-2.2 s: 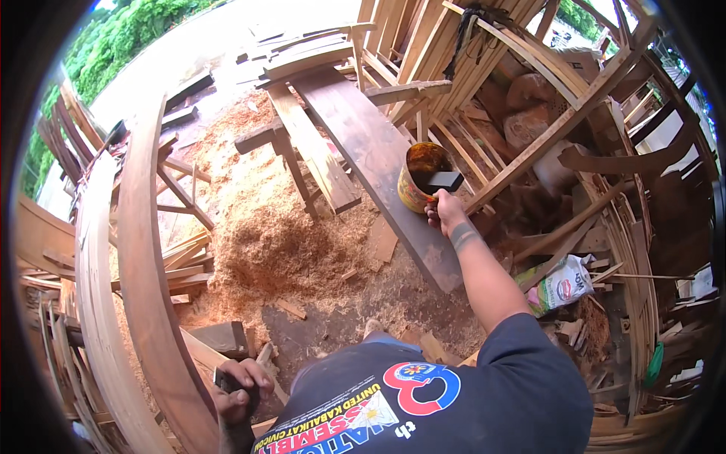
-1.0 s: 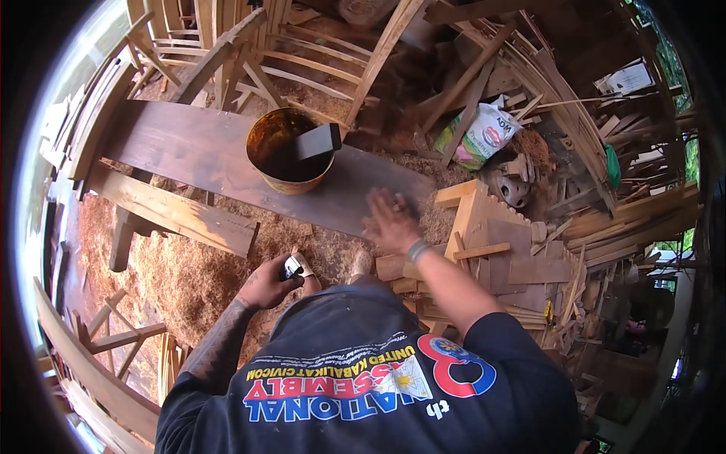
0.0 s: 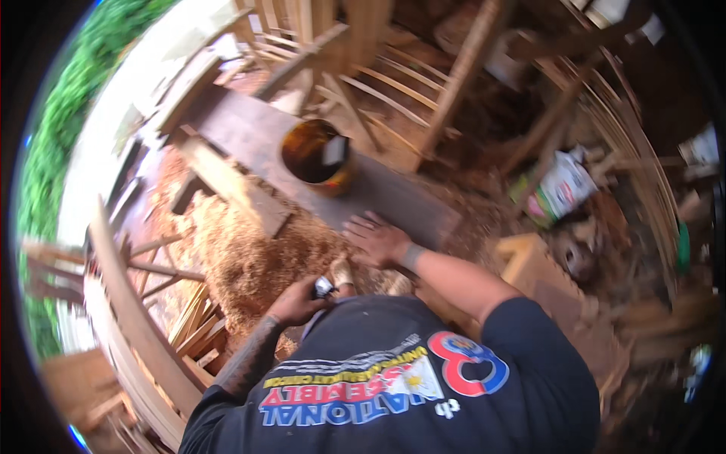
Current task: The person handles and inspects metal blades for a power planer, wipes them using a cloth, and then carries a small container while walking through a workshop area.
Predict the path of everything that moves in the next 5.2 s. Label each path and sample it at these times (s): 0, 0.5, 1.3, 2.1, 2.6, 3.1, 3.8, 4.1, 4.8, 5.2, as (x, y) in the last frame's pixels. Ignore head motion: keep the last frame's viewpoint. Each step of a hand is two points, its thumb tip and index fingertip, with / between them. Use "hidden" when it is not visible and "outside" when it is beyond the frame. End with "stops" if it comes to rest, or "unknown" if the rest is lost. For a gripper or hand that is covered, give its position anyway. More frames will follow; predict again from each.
metal planer blade: (323, 287) (324, 289) (391, 231) hidden hidden hidden hidden hidden hidden hidden
metal planer blade: (326, 288) (327, 290) (393, 227) hidden hidden hidden hidden hidden hidden hidden
left hand: (331, 301)/(327, 290) (340, 302)/(331, 291) (362, 265)/(361, 253) (297, 313)/(295, 320) (289, 285)/(289, 285) (280, 279)/(279, 283) (273, 291)/(273, 292) (276, 288)/(276, 290) (272, 231)/(275, 230) (279, 177)/(284, 174)
right hand: (356, 260)/(348, 230) (386, 232)/(386, 207) (379, 227)/(383, 224) (336, 160)/(338, 158) (351, 156)/(357, 155) (339, 162)/(345, 162) (341, 164)/(346, 165) (338, 163)/(344, 164) (331, 159)/(339, 160) (325, 164)/(333, 164)

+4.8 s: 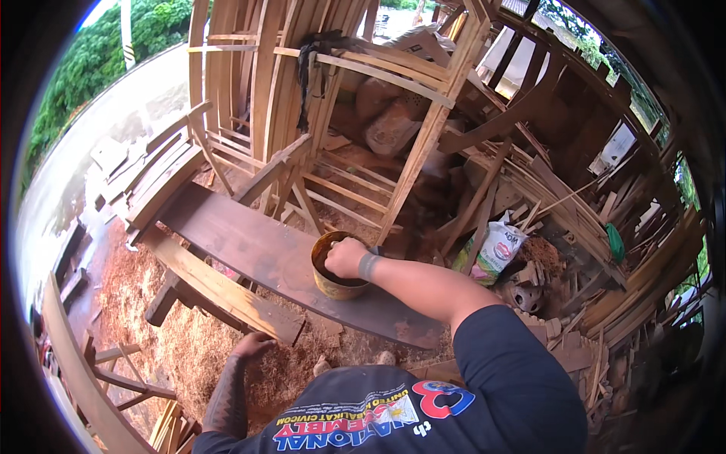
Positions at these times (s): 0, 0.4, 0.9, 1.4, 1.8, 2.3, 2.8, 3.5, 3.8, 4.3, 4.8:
metal planer blade: hidden hidden hidden (417, 243) (434, 277) (437, 291) (430, 295) (425, 288) (418, 289) (415, 295) (425, 291)
metal planer blade: hidden hidden hidden (430, 240) (476, 266) (482, 274) (478, 279) (468, 269) (457, 271) (450, 277) (446, 295)
dark blade-sharpening holder: hidden hidden hidden hidden hidden hidden hidden (388, 292) (394, 307) (387, 306) (383, 307)
left hand: (274, 342)/(273, 341) (304, 286)/(301, 284) (313, 295)/(313, 291) (338, 258)/(335, 253) (323, 255)/(314, 259) (312, 268)/(316, 272) (301, 268)/(302, 266) (383, 298)/(375, 284) (393, 310)/(383, 308) (380, 319)/(378, 300) (380, 318)/(374, 299)
right hand: (337, 266)/(341, 265) (332, 271)/(337, 270) (338, 249)/(340, 251) (425, 248)/(420, 251) (445, 283)/(440, 287) (449, 296)/(442, 299) (441, 299)/(433, 300) (438, 289)/(434, 294) (430, 287)/(428, 292) (424, 293)/(422, 298) (429, 289)/(429, 287)

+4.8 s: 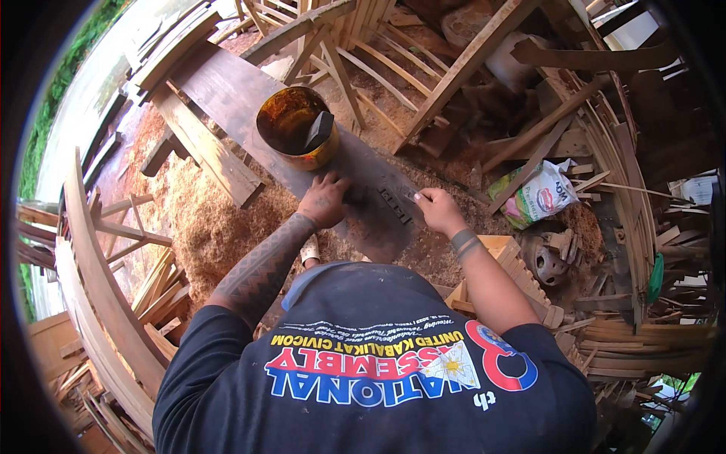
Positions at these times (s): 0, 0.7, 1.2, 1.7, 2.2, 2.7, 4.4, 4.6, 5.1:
metal planer blade: (413, 195) (400, 198) (390, 185) (417, 173) (387, 166) (380, 158) (358, 169) (358, 169) hidden
dark blade-sharpening holder: (353, 194) (349, 188) (346, 183) (355, 180) (382, 185) (389, 180) (360, 178) (361, 179) (363, 197)
left hand: (344, 205)/(346, 181) (369, 226)/(353, 189) (350, 205)/(345, 174) (316, 206)/(358, 149) (348, 190)/(394, 161) (349, 172)/(413, 167) (326, 175)/(367, 154) (346, 185)/(371, 147) (359, 180)/(375, 165)
right hand: (418, 195)/(421, 192) (395, 213)/(398, 204) (397, 193)/(396, 181) (426, 191)/(411, 164) (411, 172)/(404, 158) (408, 167)/(403, 151) (373, 195)/(370, 167) (375, 195)/(374, 170) (373, 207)/(366, 186)

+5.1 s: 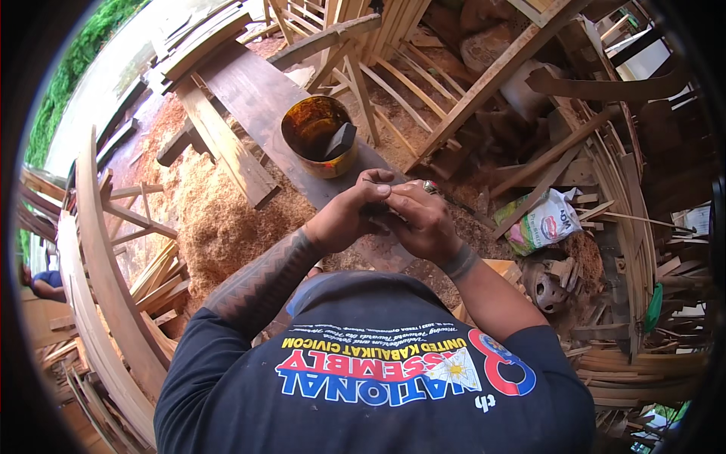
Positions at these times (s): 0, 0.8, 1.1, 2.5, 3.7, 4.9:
metal planer blade: hidden (407, 218) (417, 201) (426, 200) (437, 172) (429, 159)
dark blade-sharpening holder: (380, 207) (353, 197) (356, 199) (389, 218) (393, 212) (398, 200)
left hand: (378, 190)/(393, 179) (366, 215)/(363, 167) (368, 243)/(364, 158) (361, 280)/(412, 148) (346, 252)/(413, 139) (396, 258)/(410, 138)
right hand: (389, 217)/(384, 196) (407, 219)/(425, 195) (422, 210)/(430, 198) (433, 206)/(426, 196) (454, 181)/(448, 161) (449, 160)/(437, 148)

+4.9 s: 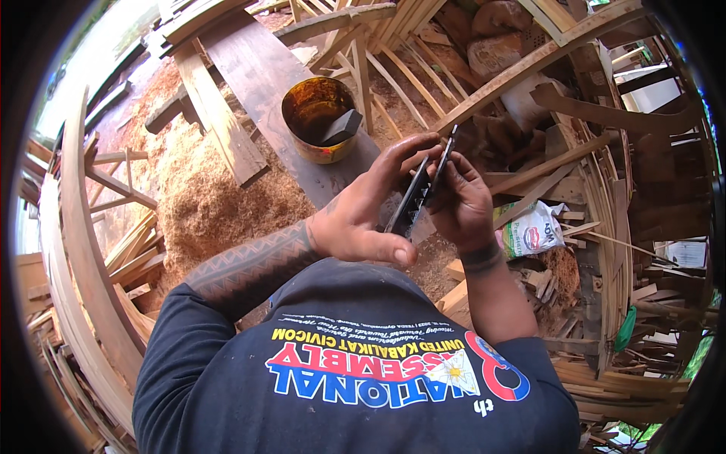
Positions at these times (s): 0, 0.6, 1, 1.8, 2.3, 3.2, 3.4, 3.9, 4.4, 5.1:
metal planer blade: (444, 162) (445, 162) (412, 169) (399, 180) hidden hidden hidden hidden hidden (392, 205)
dark blade-sharpening holder: (410, 202) (404, 204) (399, 198) (398, 199) (401, 198) (401, 195) (401, 193) (403, 188) (387, 189) (391, 197)
left hand: (406, 266)/(426, 137) (378, 245)/(416, 132) (378, 155)/(413, 155) (371, 134)/(428, 183) (381, 137)/(430, 185) (398, 141)/(436, 171) (392, 135)/(438, 166) (366, 137)/(426, 165) (352, 135)/(431, 164) (346, 185)/(426, 136)
right hand: (457, 164)/(447, 150) (459, 164)/(447, 152) (428, 179)/(421, 170) (413, 190)/(409, 171) (413, 188)/(413, 168) (414, 187)/(413, 172) (413, 187)/(416, 172) (399, 210)/(404, 160) (373, 215)/(384, 168) (393, 223)/(404, 162)

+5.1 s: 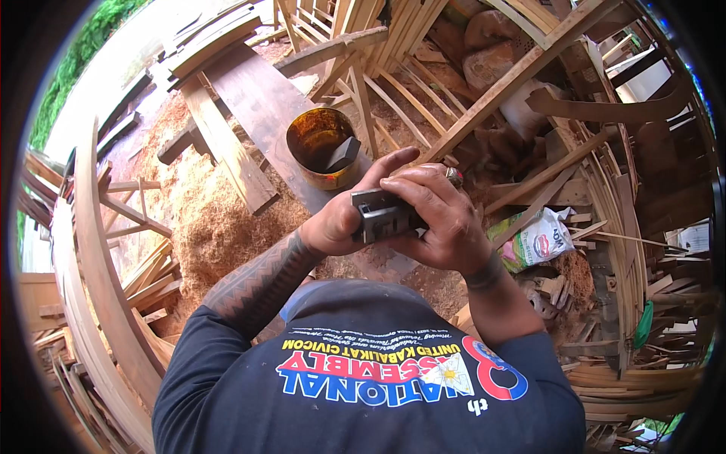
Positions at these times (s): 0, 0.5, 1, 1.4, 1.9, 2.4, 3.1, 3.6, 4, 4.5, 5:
dark blade-sharpening holder: (385, 215) (380, 216) (416, 211) (470, 200) (462, 210) (420, 205) (467, 201) (438, 209) (458, 227) (490, 242) (475, 235)
left hand: (338, 206)/(415, 156) (369, 257)/(398, 157) (408, 256)/(418, 128) (434, 236)/(437, 192) (419, 257)/(434, 165) (412, 234)/(419, 123) (430, 222)/(429, 194) (406, 224)/(424, 203) (412, 210)/(416, 190) (450, 210)/(449, 197) (432, 208)/(437, 181)
right hand: (389, 238)/(393, 182) (390, 231)/(381, 175) (407, 208)/(411, 158) (437, 219)/(468, 146) (430, 208)/(454, 151) (423, 202)/(424, 156) (458, 187)/(464, 148) (434, 206)/(439, 160) (436, 221)/(452, 176) (449, 256)/(487, 196) (435, 260)/(467, 188)

